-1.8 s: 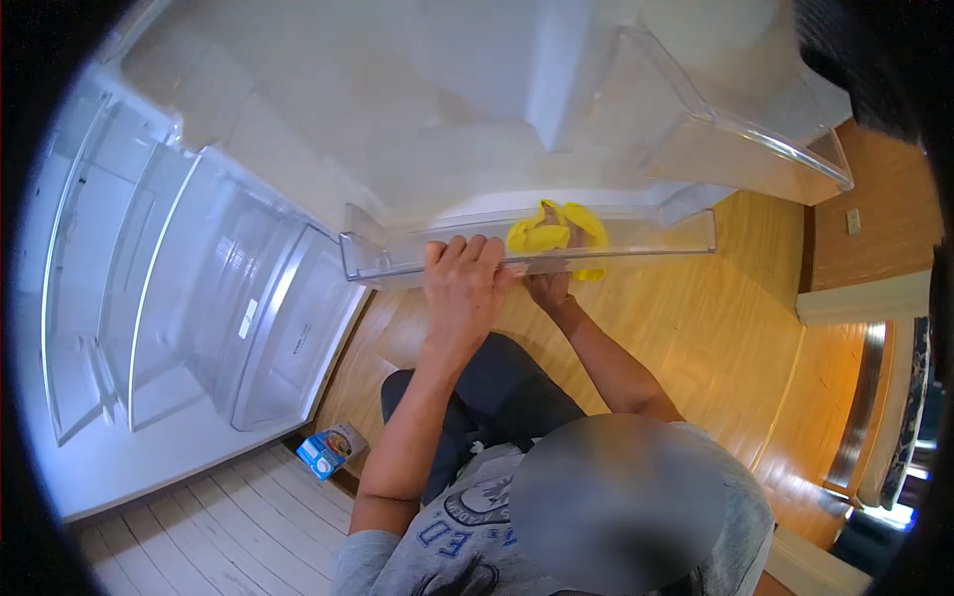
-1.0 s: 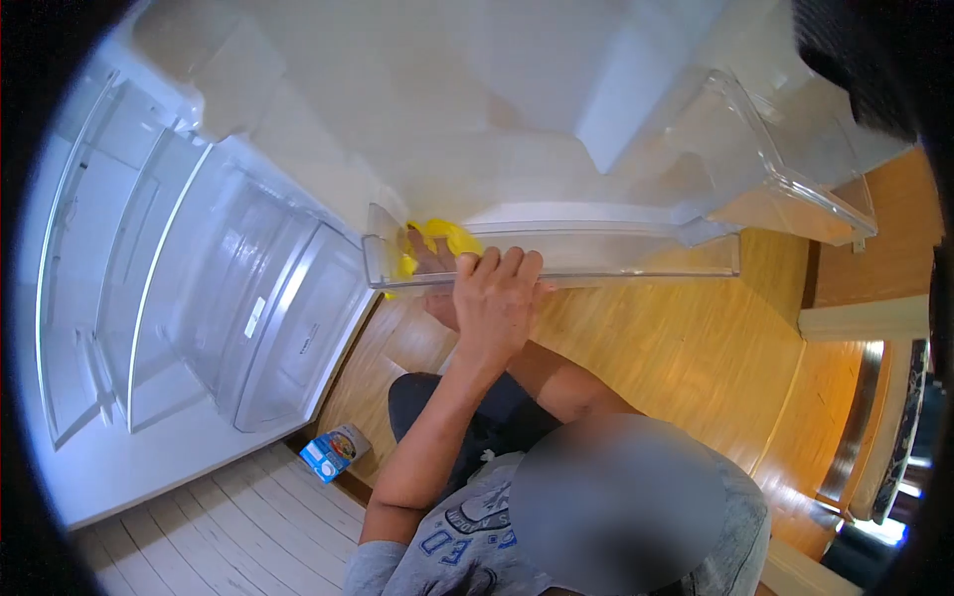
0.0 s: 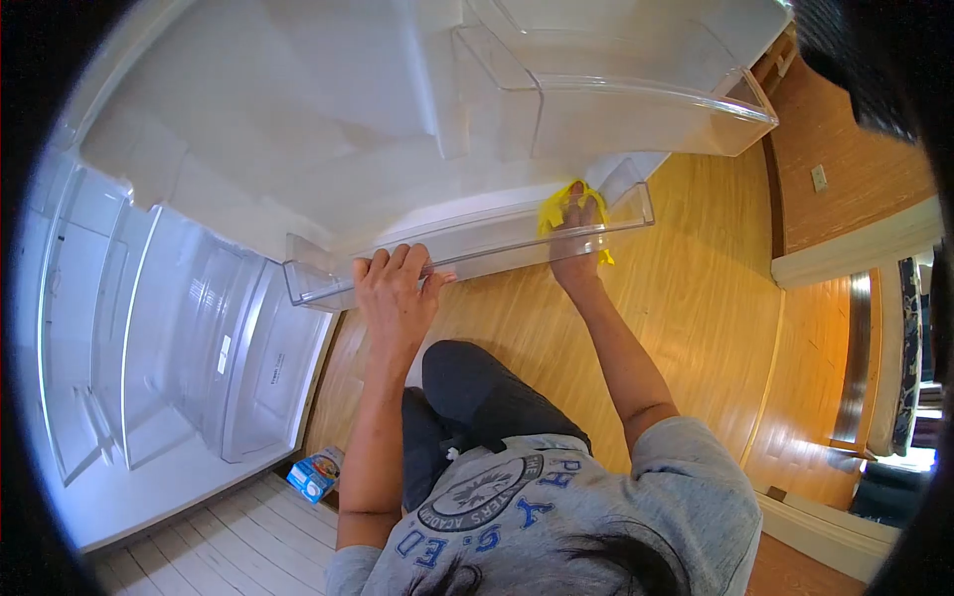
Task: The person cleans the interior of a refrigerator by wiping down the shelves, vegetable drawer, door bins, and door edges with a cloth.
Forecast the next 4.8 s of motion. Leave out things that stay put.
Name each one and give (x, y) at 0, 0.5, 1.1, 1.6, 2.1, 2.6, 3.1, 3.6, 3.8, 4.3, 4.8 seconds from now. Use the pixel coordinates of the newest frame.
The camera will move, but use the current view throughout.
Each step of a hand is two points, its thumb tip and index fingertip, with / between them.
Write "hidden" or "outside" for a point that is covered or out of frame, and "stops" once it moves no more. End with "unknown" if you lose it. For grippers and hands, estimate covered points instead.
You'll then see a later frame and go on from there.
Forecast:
yellow cleaning cloth: (574, 213) (578, 216) (666, 231) (657, 173) (663, 176) (689, 199) (629, 165) (580, 175) (625, 207) (667, 231) (632, 228)
left hand: (452, 273)/(423, 274) (449, 272)/(421, 276) (451, 277)/(422, 278) (456, 264)/(423, 273) (460, 267)/(422, 273) (394, 282)/(354, 263) (392, 290)/(349, 304) (391, 292)/(348, 306) (392, 298)/(348, 312) (287, 264)/(257, 283) (320, 265)/(325, 256)
right hand: (557, 225)/(569, 191) (570, 232)/(575, 200) (678, 201)/(674, 189) (682, 119)/(657, 116) (675, 136)/(655, 135) (714, 167)/(698, 169) (622, 159)/(630, 171) (580, 162)/(602, 186) (556, 180)/(581, 188) (695, 162)/(692, 162) (609, 183)/(615, 171)

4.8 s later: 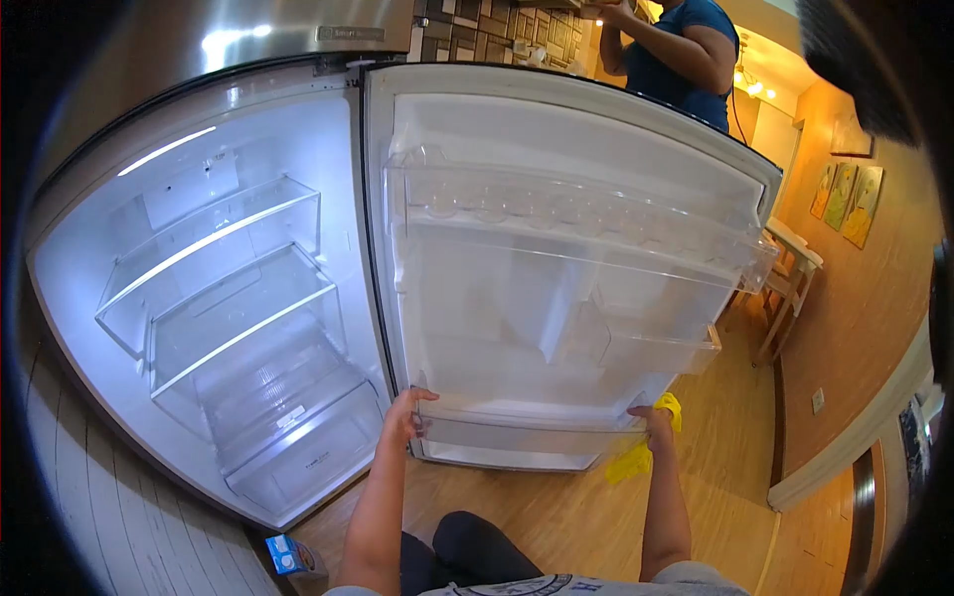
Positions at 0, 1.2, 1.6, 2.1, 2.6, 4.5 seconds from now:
yellow cleaning cloth: (641, 444) (658, 435) (663, 416) (657, 427) (521, 448) (481, 454)
left hand: (435, 399)/(431, 398) (432, 390)/(426, 390) (432, 393)/(430, 390) (471, 431)/(456, 416) (540, 449)/(539, 417) (490, 475)/(488, 451)
right hand: (631, 411)/(637, 404) (651, 400)/(662, 398) (626, 408)/(666, 390) (657, 425)/(650, 427) (619, 385)/(610, 391) (413, 496)/(421, 486)

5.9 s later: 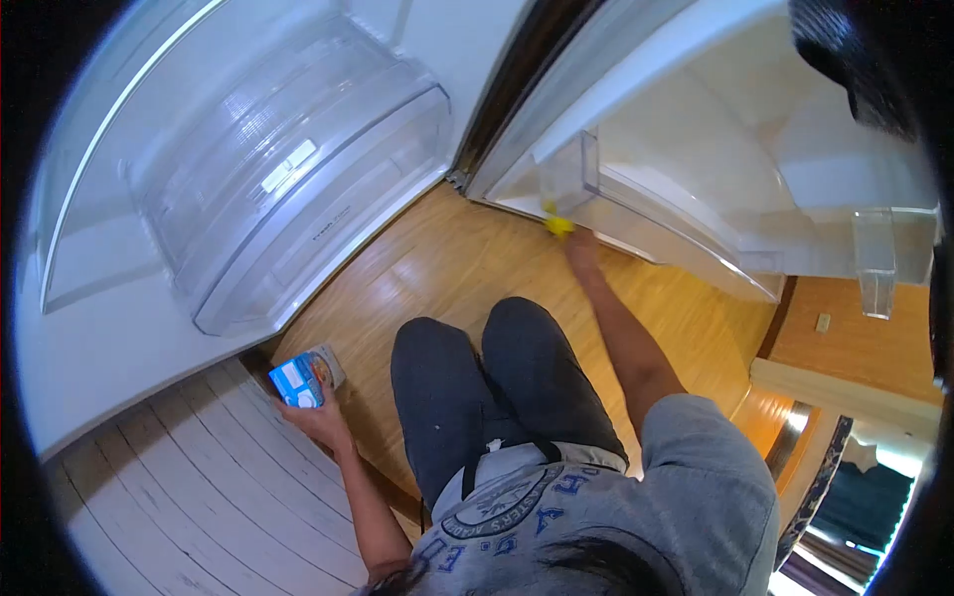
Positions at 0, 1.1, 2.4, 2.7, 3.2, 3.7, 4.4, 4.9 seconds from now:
yellow cleaning cloth: (558, 219) (695, 277) (692, 189) (719, 197) (737, 222) (823, 218) hidden (813, 237)
blue and white carton: (306, 377) (699, 315) (771, 285) (761, 291) (759, 295) (752, 298) (759, 307) (762, 306)
left hand: (322, 382)/(274, 392) (671, 345)/(653, 297) (762, 303)/(764, 262) (748, 309)/(756, 263) (748, 314)/(755, 273) (739, 314)/(750, 272) (742, 320)/(753, 278) (745, 322)/(754, 279)
right hand: (568, 235)/(567, 213) (717, 278)/(704, 266) (674, 206)/(668, 195) (702, 211)/(695, 202) (729, 228)/(722, 218) (838, 217)/(829, 192) unknown

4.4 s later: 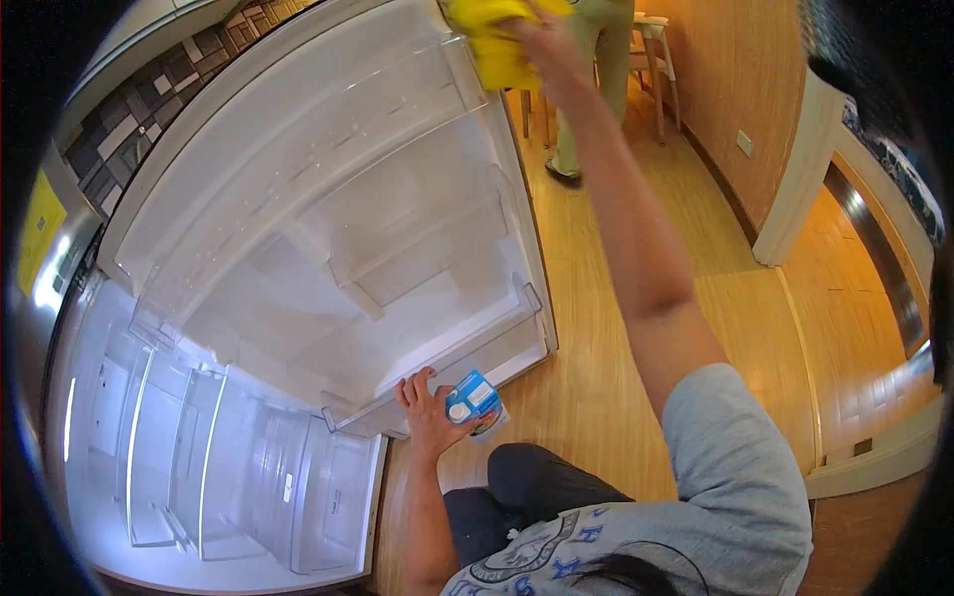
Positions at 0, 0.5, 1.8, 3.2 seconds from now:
yellow cleaning cloth: (499, 33) (536, 242) outside outside
right hand: (503, 22)/(494, 14) (533, 244)/(530, 227) outside (335, 18)/outside

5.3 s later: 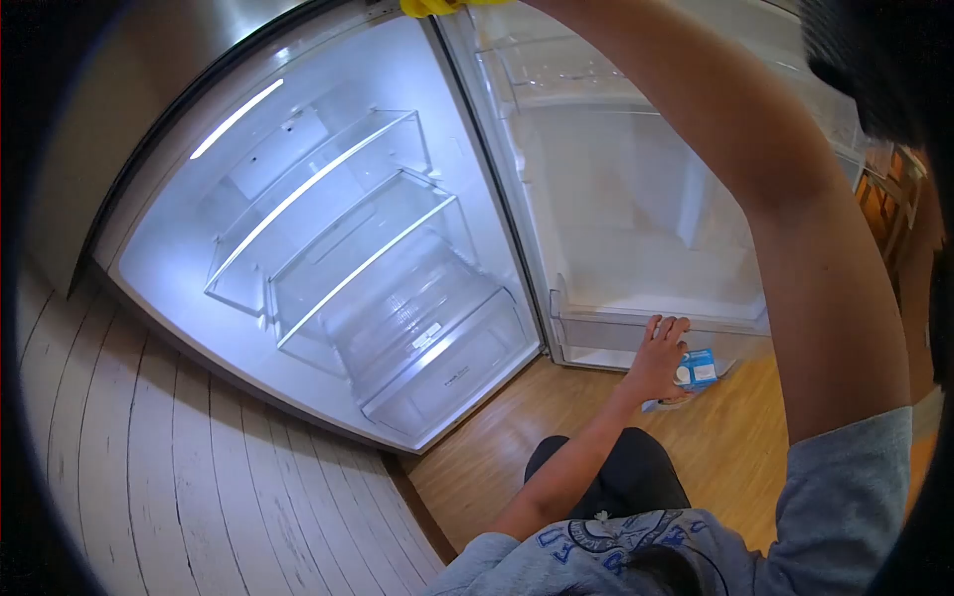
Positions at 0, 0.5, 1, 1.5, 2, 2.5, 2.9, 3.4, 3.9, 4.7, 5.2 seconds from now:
yellow cleaning cloth: hidden outside outside (467, 8) (467, 11) (470, 13) outside hidden (845, 244) (720, 384) (641, 375)
blue and white carton: hidden (692, 376) (691, 375) (682, 381) (654, 410) (650, 414) (687, 381) (692, 379) (701, 382) (698, 367) (645, 369)

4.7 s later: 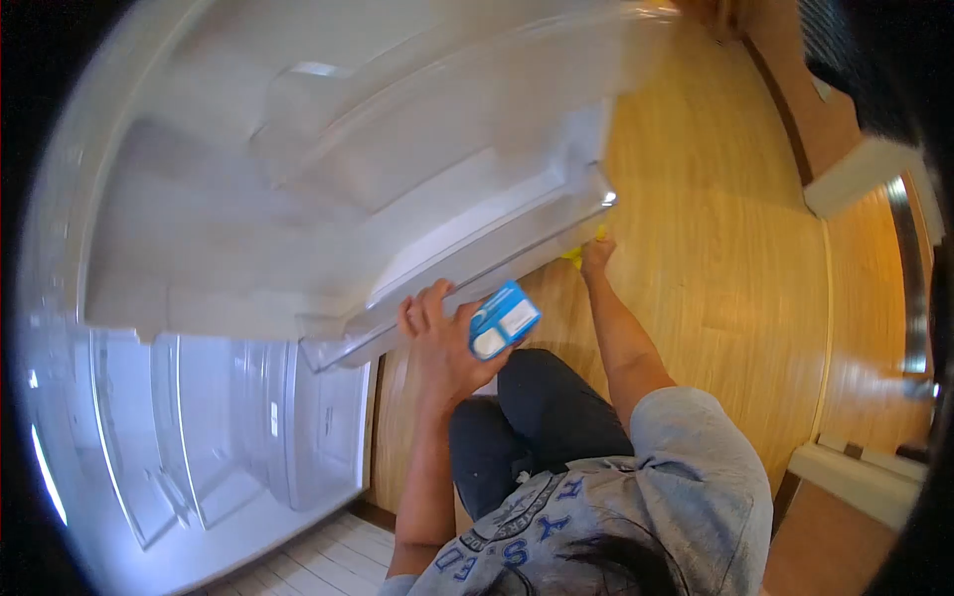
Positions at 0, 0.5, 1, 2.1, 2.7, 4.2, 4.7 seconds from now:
yellow cleaning cloth: (583, 249) (485, 298) (376, 369) (613, 345) (532, 176) hidden hidden
blue and white carton: (501, 323) (449, 346) (463, 353) (489, 333) (491, 350) (476, 476) (405, 528)
refrigerator door: (320, 149) (320, 149) (320, 149) (320, 149) (320, 149) (309, 178) (162, 303)
left hand: (506, 343)/(476, 309) (480, 348)/(466, 303) (469, 341)/(453, 305) (498, 362)/(464, 313) (496, 365)/(460, 334) (487, 486)/(437, 478) (425, 523)/(398, 537)
right hand: (585, 225)/(592, 218) (508, 299)/(509, 290) (377, 372)/(376, 365) (609, 307)/(611, 293) (540, 181)/(525, 167) unknown

